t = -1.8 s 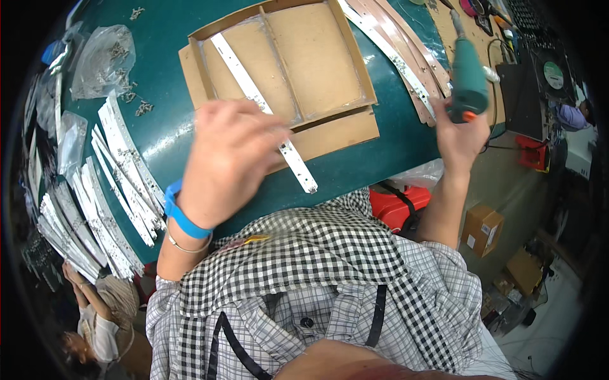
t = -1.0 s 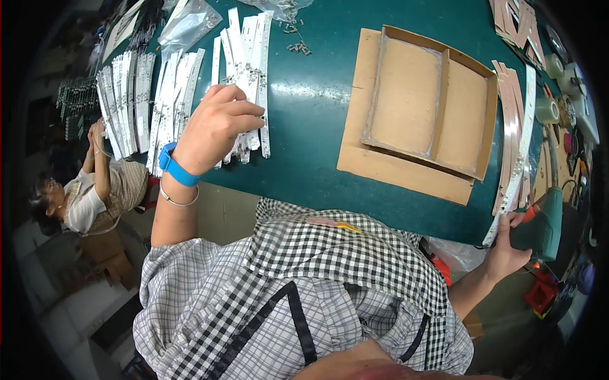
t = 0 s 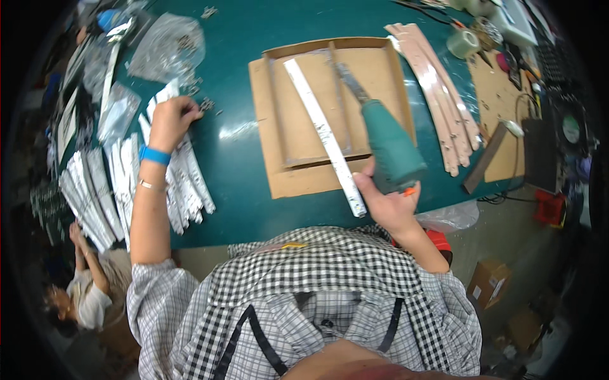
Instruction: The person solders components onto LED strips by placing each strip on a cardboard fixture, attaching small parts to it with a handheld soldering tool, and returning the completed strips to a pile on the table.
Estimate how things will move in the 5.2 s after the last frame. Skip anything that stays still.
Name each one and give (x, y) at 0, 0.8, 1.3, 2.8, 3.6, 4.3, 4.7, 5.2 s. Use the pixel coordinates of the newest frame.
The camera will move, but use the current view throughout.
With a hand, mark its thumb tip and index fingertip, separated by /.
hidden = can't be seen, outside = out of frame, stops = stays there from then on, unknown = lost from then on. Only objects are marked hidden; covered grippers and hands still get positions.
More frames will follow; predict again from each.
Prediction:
green soldering gun: (388, 141) (450, 122) (392, 120) (422, 134) (430, 150) (430, 158) (427, 162) (426, 160)
small electronic component: hidden (280, 143) (340, 160) (319, 126) stops
left hand: (198, 113)/(195, 109) (271, 148)/(278, 136) (331, 168)/(333, 153) (312, 132)/(313, 124) stops
right hand: (356, 175)/(368, 161) (387, 166)/(416, 116) (348, 164)/(363, 130) (382, 167)/(399, 130) (393, 186)/(408, 149) (395, 197)/(407, 157) (401, 203)/(409, 172) (402, 202)/(407, 173)

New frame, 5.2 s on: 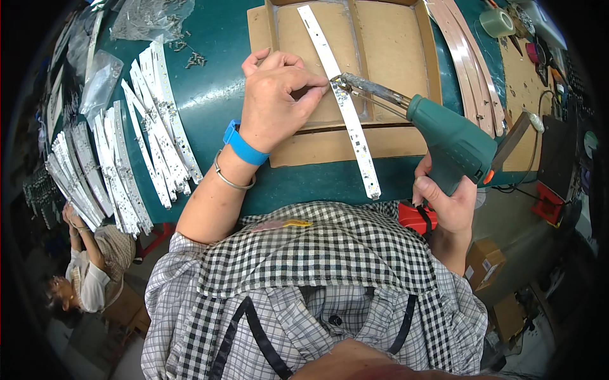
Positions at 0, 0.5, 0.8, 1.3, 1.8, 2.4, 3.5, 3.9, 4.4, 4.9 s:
green soldering gun: (450, 137) (492, 132) (552, 159) (484, 96) (493, 97) (489, 116) (417, 85) (409, 82) (418, 94) (445, 85)
white LED strip: (344, 99) (344, 99) (344, 99) (311, 94) (143, 132) (161, 116) stops
white LED strip: hidden hidden hidden hidden hidden (392, 83) (342, 94) stops
small electronic component: hidden hidden hidden hidden hidden hidden (315, 101) (346, 125) (350, 128) (328, 74)
left hand: (320, 88)/(324, 82) (320, 88)/(323, 81) (314, 99)/(324, 79) (336, 197)/(353, 183) (172, 180)/(179, 173) (174, 94)/(169, 84) (313, 107)/(309, 94) (341, 129)/(340, 115) (339, 130)/(339, 116) (320, 77)/(322, 70)
right hand: (419, 180)/(427, 148) (456, 176)/(463, 128) (500, 168)/(521, 138) (471, 117)/(498, 99) (479, 117)/(501, 104) (427, 150)/(457, 114) (364, 136)/(381, 93) (350, 134)/(364, 95) (352, 133)/(375, 94) (381, 124)/(413, 81)

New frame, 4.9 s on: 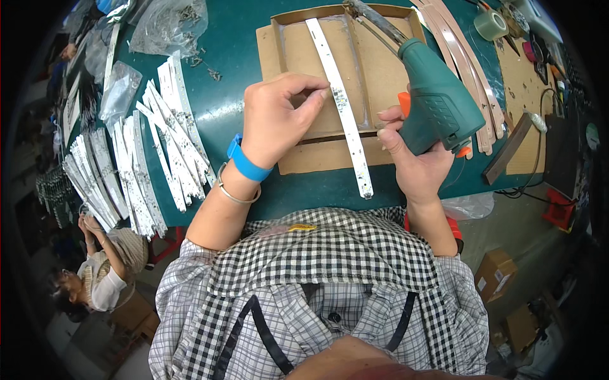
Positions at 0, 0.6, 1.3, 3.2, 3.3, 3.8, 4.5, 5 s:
green soldering gun: (438, 90) (423, 95) (422, 94) (447, 143) (447, 143) (534, 149) (479, 109) (535, 140)
white LED strip: (343, 104) (343, 104) (343, 104) (343, 104) (343, 104) (343, 104) (317, 95) (159, 127)
left hand: (322, 90)/(325, 84) (324, 90)/(327, 83) (323, 91)/(325, 87) (324, 95)/(328, 89) (324, 94)/(327, 89) (317, 102)/(327, 83) (319, 214)/(334, 194) (186, 172)/(195, 163)
right hand: (379, 131)/(408, 89) (375, 134)/(396, 103) (378, 133)/(397, 102) (414, 184)/(425, 158) (413, 185)/(425, 159) (483, 177)/(500, 134) (473, 127)/(492, 107) (482, 146)/(506, 129)

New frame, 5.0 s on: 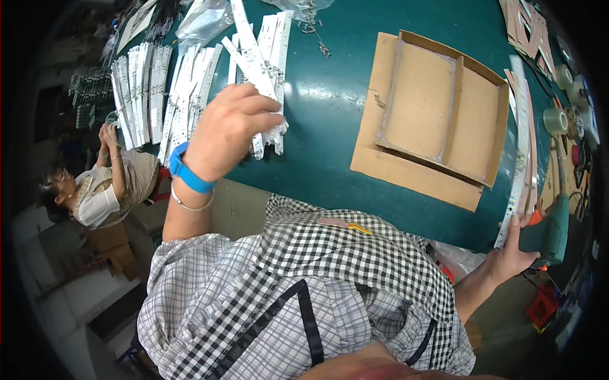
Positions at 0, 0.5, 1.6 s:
green soldering gun: (555, 223) (510, 190) (518, 191)
white LED strip: (257, 68) (270, 78) (270, 78)
white LED strip: (521, 157) (448, 144) (426, 137)
left hand: (261, 124)/(276, 120) (243, 122)/(261, 124) (402, 104)/(414, 100)
right hand: (514, 213)/(536, 207) (459, 197)/(485, 180) (472, 189)/(491, 182)

